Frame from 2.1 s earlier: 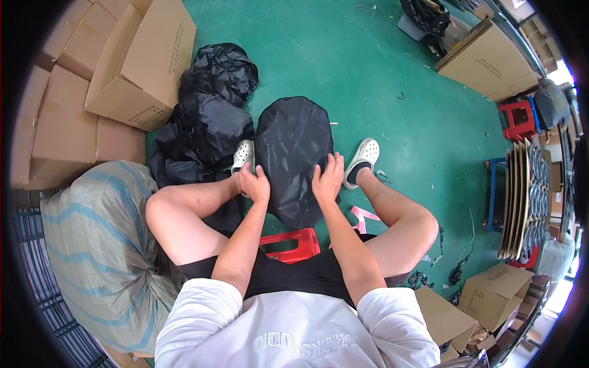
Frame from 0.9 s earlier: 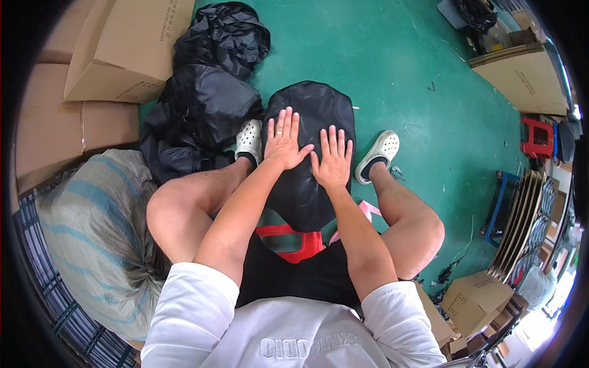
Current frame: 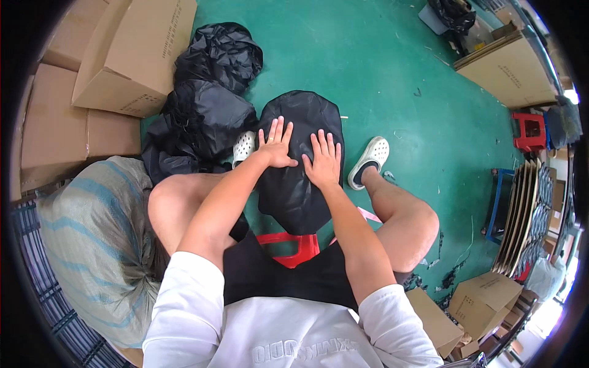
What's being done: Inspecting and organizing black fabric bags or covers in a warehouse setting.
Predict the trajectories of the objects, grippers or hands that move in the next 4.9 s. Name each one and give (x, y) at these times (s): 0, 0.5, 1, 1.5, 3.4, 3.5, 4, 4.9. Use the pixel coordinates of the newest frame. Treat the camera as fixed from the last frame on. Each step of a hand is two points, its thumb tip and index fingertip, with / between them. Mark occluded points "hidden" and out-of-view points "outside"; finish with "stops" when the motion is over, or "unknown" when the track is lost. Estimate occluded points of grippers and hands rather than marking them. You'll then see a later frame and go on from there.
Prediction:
left hand: (295, 165)/(289, 122) (284, 164)/(310, 130) (307, 162)/(339, 133) (310, 157)/(349, 137) (324, 181)/(344, 138) (326, 185)/(344, 136) (331, 177)/(328, 112) (158, 140)/(163, 134)
right hand: (305, 157)/(315, 134) (319, 138)/(316, 132) (345, 139)/(344, 138) (354, 143)/(352, 140) (353, 144)/(354, 143) (350, 143)/(353, 139) (362, 135)/(355, 131) (369, 124)/(369, 123)

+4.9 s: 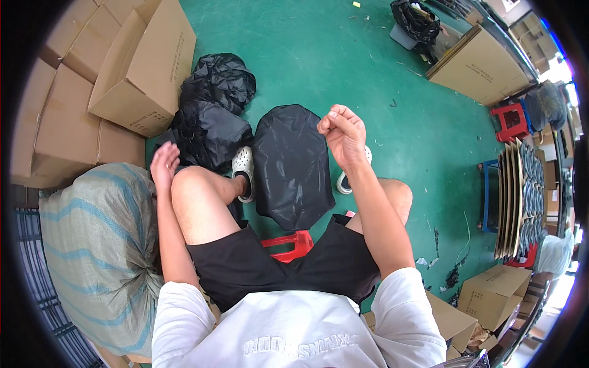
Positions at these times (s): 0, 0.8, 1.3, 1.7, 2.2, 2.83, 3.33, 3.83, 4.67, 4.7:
left hand: (167, 148)/(171, 144) (181, 207)/(180, 205) (230, 175)/(227, 169) (274, 169)/(269, 161) (263, 166)/(262, 161) (265, 167)/(260, 165) (278, 188)/(276, 189) (276, 215)/(273, 210) (278, 201)/(277, 199) (278, 200)/(276, 199)
right hand: (334, 113)/(334, 113) (324, 119)/(314, 136) (320, 139)/(287, 152) (310, 151)/(279, 161) (298, 162)/(272, 161) (301, 158)/(280, 163) (330, 134)/(304, 143) (318, 140)/(300, 148) (309, 142)/(299, 150) (308, 143)/(298, 150)

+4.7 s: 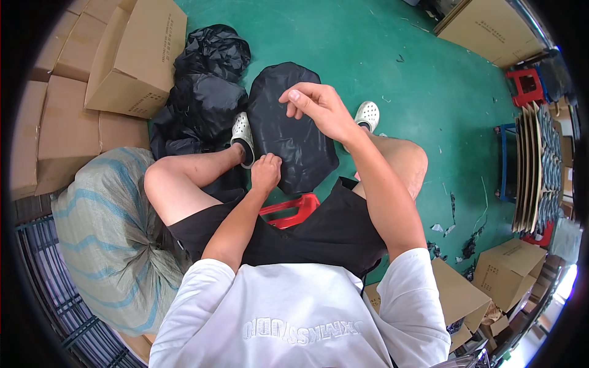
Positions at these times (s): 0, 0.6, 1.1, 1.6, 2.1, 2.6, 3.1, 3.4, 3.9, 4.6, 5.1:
left hand: (280, 163)/(279, 161) (280, 168)/(280, 164) (280, 168)/(280, 164) (279, 171)/(280, 165) (280, 170)/(280, 166) (277, 168)/(272, 161) (276, 173)/(269, 173) (267, 197)/(253, 203) (200, 215)/(196, 211) (209, 202)/(211, 200) (206, 173)/(217, 198)
right hand: (292, 93)/(285, 103) (285, 103)/(287, 108) (284, 106)/(288, 110) (284, 109)/(287, 109) (283, 111)/(287, 110) (283, 113)/(289, 110) (284, 106)/(288, 103) (265, 106)/(271, 103) (233, 102)/(240, 101) (238, 100)/(245, 99) (238, 99)/(245, 98)

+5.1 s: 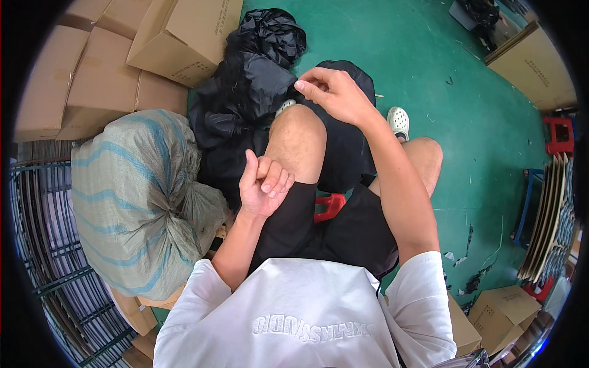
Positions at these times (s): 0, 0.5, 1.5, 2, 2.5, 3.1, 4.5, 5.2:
left hand: (252, 152)/(258, 180) (256, 159)/(264, 170) (230, 164)/(288, 130) (243, 166)/(287, 121) (212, 150)/(269, 119) (231, 173)/(229, 173) (221, 162)/(218, 165) (203, 145)/(210, 139)
right hand: (300, 85)/(305, 86) (299, 87)/(304, 88) (287, 126)/(285, 116) (269, 174)/(261, 161) (294, 105)/(292, 113) (462, 68)/(457, 62) (424, 61)/(418, 59) (376, 58)/(373, 58)

